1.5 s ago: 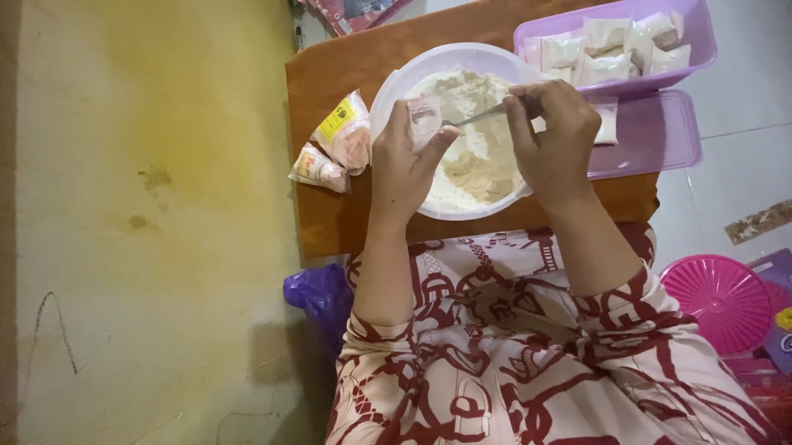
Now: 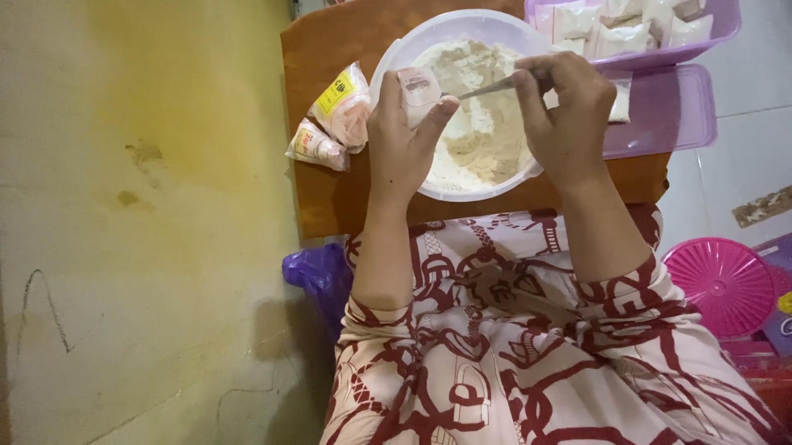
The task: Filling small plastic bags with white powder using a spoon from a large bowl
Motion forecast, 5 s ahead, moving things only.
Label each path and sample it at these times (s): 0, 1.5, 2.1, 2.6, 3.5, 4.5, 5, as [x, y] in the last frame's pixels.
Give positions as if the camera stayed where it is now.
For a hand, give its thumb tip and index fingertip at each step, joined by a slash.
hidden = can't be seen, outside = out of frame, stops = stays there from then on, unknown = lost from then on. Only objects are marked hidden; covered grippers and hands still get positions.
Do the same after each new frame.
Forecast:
long metal spoon: [497, 87] [572, 52] [495, 92] [492, 86] [496, 89] [559, 76] [586, 46]
small clear zip bag: [420, 94] [434, 85] [418, 95] [412, 92] [411, 92] [443, 104] [430, 96]
left hand: [456, 101]/[428, 91] [446, 95]/[433, 76] [456, 102]/[430, 99] [443, 95]/[426, 81] [448, 99]/[427, 87] [477, 121]/[436, 88] [458, 100]/[431, 81]
right hand: [519, 71]/[520, 69] [658, 42]/[656, 43] [512, 78]/[515, 73] [506, 76]/[509, 65] [528, 72]/[525, 68] [638, 50]/[652, 58] [693, 62]/[706, 55]

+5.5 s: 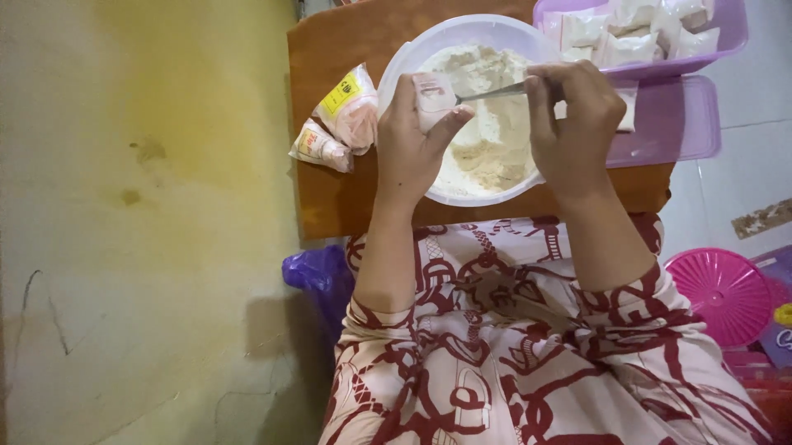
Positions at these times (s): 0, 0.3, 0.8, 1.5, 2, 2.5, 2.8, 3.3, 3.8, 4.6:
left hand: [471, 110]/[435, 99] [472, 110]/[434, 111] [452, 103]/[441, 85] [465, 110]/[418, 73] [459, 103]/[432, 81] [464, 104]/[434, 93] [462, 104]/[437, 83] [469, 108]/[437, 85] [466, 105]/[440, 83] [467, 106]/[433, 74]
right hand: [531, 80]/[531, 76] [528, 81]/[528, 80] [528, 78]/[528, 75] [529, 78]/[529, 77] [528, 78]/[527, 79] [527, 76]/[529, 76] [528, 78]/[529, 74] [527, 77]/[530, 76] [528, 77]/[529, 74] [515, 87]/[518, 80]

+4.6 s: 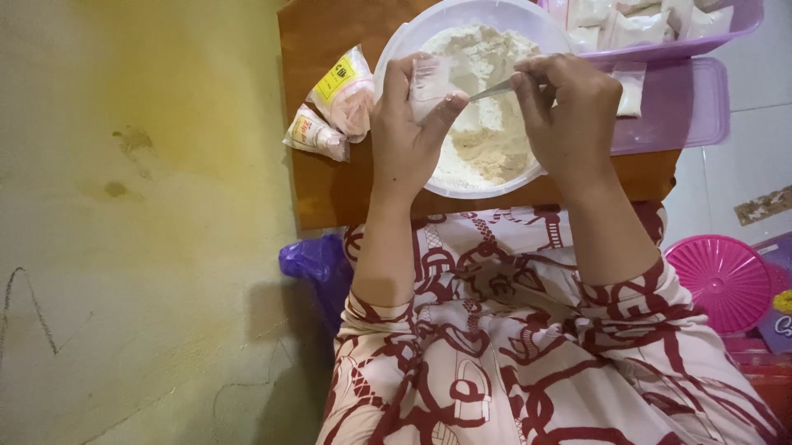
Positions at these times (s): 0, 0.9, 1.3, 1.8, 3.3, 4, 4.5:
long metal spoon: [500, 87] [612, 35] [554, 94] [555, 51] [501, 95] [506, 90] [499, 95]
small clear zip bag: [429, 85] [452, 92] [451, 97] [429, 85] [415, 86] [423, 92] [423, 91]
left hand: [467, 97]/[432, 63] [481, 110]/[436, 79] [486, 114]/[440, 81] [453, 92]/[435, 77] [448, 93]/[424, 69] [458, 99]/[433, 78] [462, 102]/[436, 76]
right hand: [517, 77]/[521, 69] [733, 3]/[736, 3] [609, 77]/[620, 84] [627, 42]/[629, 51] [526, 75]/[531, 70] [526, 74]/[531, 68] [518, 80]/[523, 76]

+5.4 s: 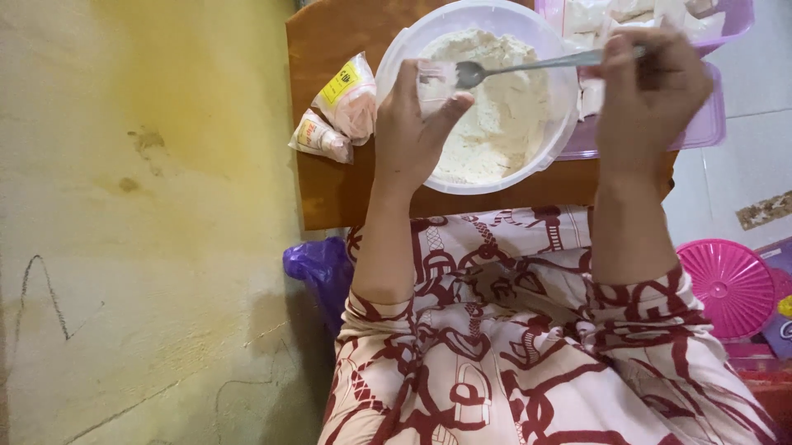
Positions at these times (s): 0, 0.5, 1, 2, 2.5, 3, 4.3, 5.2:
long metal spoon: [547, 63] [601, 56] [569, 83] [501, 79] [498, 84] [497, 84] [596, 38] [593, 38]
small clear zip bag: [436, 85] [458, 94] [452, 96] [437, 92] [438, 89] [439, 90] [449, 90] [443, 86]
left hand: [470, 96]/[438, 80] [489, 111]/[444, 77] [487, 109]/[444, 74] [476, 104]/[437, 88] [478, 102]/[437, 72] [480, 102]/[437, 70] [487, 107]/[434, 72] [467, 94]/[442, 68]
right hand: [615, 45]/[618, 43] [709, 38]/[714, 38] [654, 90]/[656, 93] [521, 65]/[526, 61] [513, 74]/[518, 65] [514, 77]/[519, 71] [709, 10]/[719, 17] [685, 59]/[711, 51]

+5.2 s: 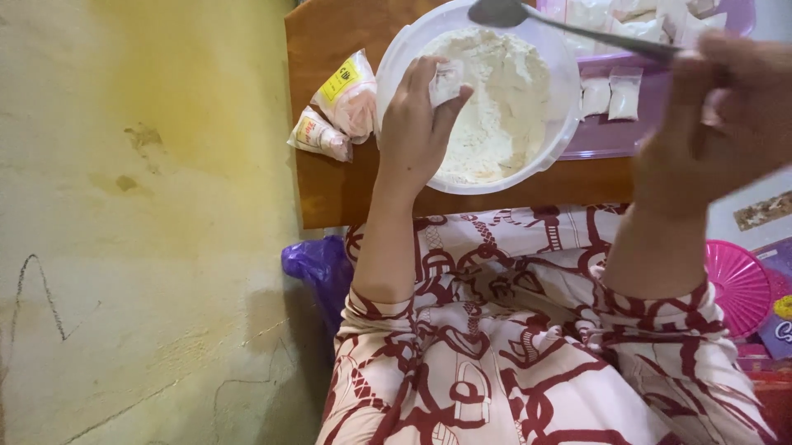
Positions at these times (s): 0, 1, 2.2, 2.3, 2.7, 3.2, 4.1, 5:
long metal spoon: [596, 36] [498, 83] [544, 65] [569, 55] [601, 58] [540, 107] [506, 82] [499, 90]
small clear zip bag: [445, 83] [435, 84] [447, 85] [453, 92] [455, 97] [450, 100] [442, 85] [436, 79]
left hand: [470, 91]/[445, 64] [482, 95]/[440, 62] [489, 100]/[441, 78] [491, 107]/[443, 81] [495, 116]/[443, 77] [494, 120]/[445, 72] [489, 101]/[437, 62] [471, 85]/[434, 69]
right hand: [688, 57]/[714, 49] [509, 74]/[517, 67] [600, 49]/[606, 40] [648, 31]/[651, 31] [715, 30]/[723, 35] [585, 90]/[601, 97] [528, 63]/[529, 63] [518, 76]/[524, 69]

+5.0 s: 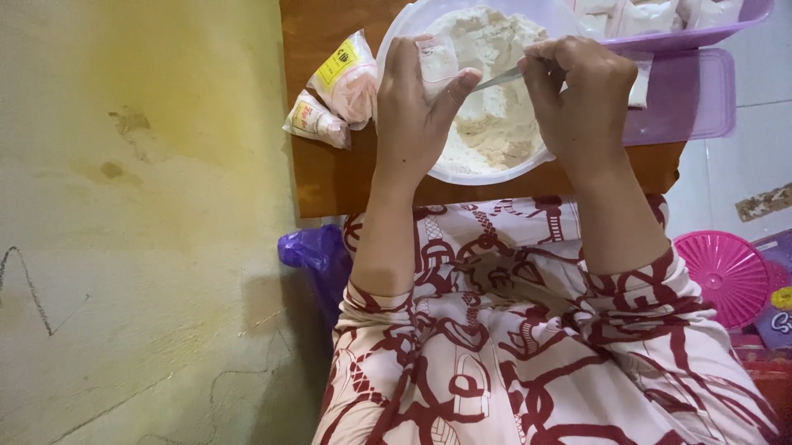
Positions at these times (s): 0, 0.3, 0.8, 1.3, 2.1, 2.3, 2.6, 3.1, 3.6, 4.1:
long metal spoon: [502, 78] [522, 66] [616, 27] [574, 61] [526, 71] [517, 78] [503, 89] hidden hidden hidden
small clear zip bag: [438, 66] [438, 67] [450, 72] [455, 79] [450, 78] [449, 78] [444, 76] [458, 85] [473, 92] [472, 89]
left hand: [475, 72]/[435, 54] [474, 75]/[436, 54] [488, 88]/[439, 63] [493, 103]/[444, 59] [488, 92]/[442, 59] [490, 93]/[441, 64] [484, 90]/[431, 55] [483, 107]/[447, 56] [467, 75]/[462, 77] [460, 68]/[456, 77]
right hand: [523, 63]/[530, 56] [557, 43]/[563, 46] [732, 0]/[741, 11] [658, 24]/[685, 41] [540, 53]/[546, 58] [495, 76]/[498, 86] [526, 64]/[530, 67] [487, 81]/[488, 82] [496, 77]/[499, 87] [488, 82]/[497, 81]

